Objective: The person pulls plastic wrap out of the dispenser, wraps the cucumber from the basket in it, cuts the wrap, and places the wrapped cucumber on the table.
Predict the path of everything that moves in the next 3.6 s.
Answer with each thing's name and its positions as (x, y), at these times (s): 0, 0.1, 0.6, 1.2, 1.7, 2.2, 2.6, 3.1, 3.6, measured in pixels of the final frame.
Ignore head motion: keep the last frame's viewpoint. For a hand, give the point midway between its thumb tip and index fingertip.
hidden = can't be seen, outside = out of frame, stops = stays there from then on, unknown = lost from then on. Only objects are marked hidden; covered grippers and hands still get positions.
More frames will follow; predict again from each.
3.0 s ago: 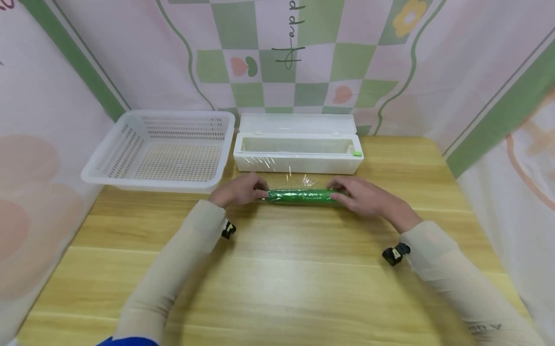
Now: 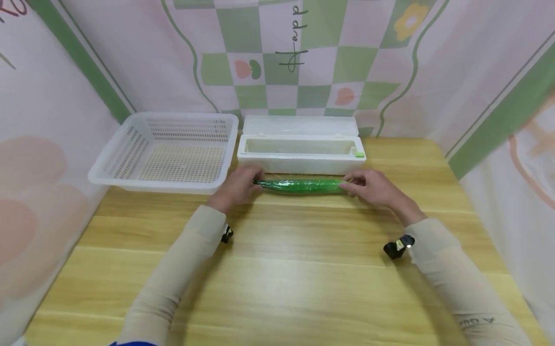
green cucumber: (301, 186) (301, 186) (301, 184) (302, 182) (302, 180) (302, 180) (303, 180) (316, 181) (316, 181)
clear plastic wrap: (301, 181) (301, 181) (302, 179) (302, 178) (302, 177) (303, 176) (303, 176) (324, 179) (324, 179)
left hand: (275, 187) (275, 186) (273, 180) (271, 176) (270, 174) (269, 171) (269, 170) (320, 157) (364, 152)
right hand: (353, 186) (353, 185) (354, 185) (355, 180) (354, 180) (357, 178) (371, 174) (376, 157) (368, 154)

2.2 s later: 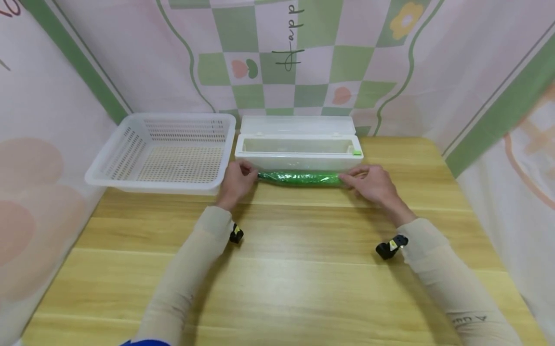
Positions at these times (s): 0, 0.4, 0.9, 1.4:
green cucumber: (300, 179) (300, 179) (313, 180) (313, 180)
clear plastic wrap: (300, 175) (300, 175) (321, 178) (321, 178)
left hand: (267, 170) (266, 170) (317, 156) (362, 151)
right hand: (355, 177) (369, 173) (373, 155) (365, 152)

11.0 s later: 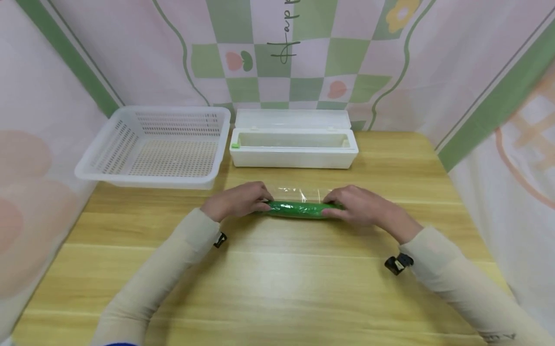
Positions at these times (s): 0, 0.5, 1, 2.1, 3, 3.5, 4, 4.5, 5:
green cucumber: (297, 210) (298, 207) (296, 203) (297, 194) (301, 191) (303, 193) (306, 193) (298, 187) (294, 188)
left hand: (284, 206) (281, 205) (283, 196) (284, 189) (283, 189) (298, 190) (299, 191) (290, 189) (286, 190)
right hand: (334, 209) (338, 211) (338, 204) (336, 198) (339, 194) (338, 200) (340, 195) (347, 188) (351, 184)

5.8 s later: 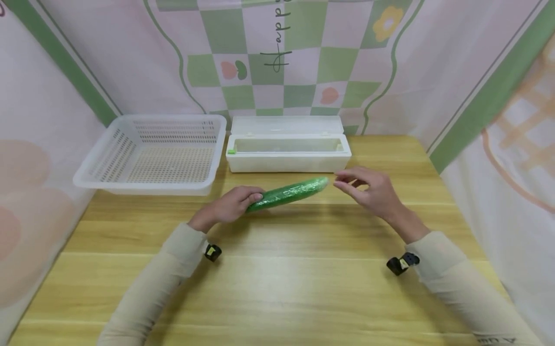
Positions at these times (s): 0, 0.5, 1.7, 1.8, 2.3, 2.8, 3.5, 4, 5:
green cucumber: (284, 195) (285, 202) (292, 204) (291, 204) (293, 214) (273, 181) (258, 170) (267, 172) (275, 163)
clear plastic wrap: (284, 195) (285, 202) (292, 204) (291, 204) (293, 214) (273, 181) (258, 170) (267, 172) (275, 163)
left hand: (276, 197) (282, 208) (294, 212) (294, 211) (300, 217) (286, 184) (271, 169) (277, 169) (289, 165)
right hand: (346, 184) (344, 178) (343, 160) (343, 159) (340, 163) (331, 171) (315, 193) (326, 199) (346, 173)

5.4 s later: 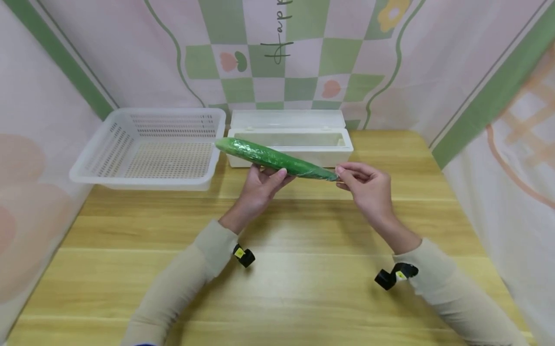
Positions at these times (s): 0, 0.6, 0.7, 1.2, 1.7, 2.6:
green cucumber: (276, 160) (274, 164) (274, 163) (289, 175) (291, 196) (287, 196)
clear plastic wrap: (276, 160) (274, 164) (274, 163) (289, 175) (291, 196) (287, 196)
left hand: (294, 162) (292, 165) (290, 166) (252, 171) (256, 194) (258, 201)
right hand: (348, 168) (337, 178) (340, 176) (356, 177) (354, 195) (347, 195)

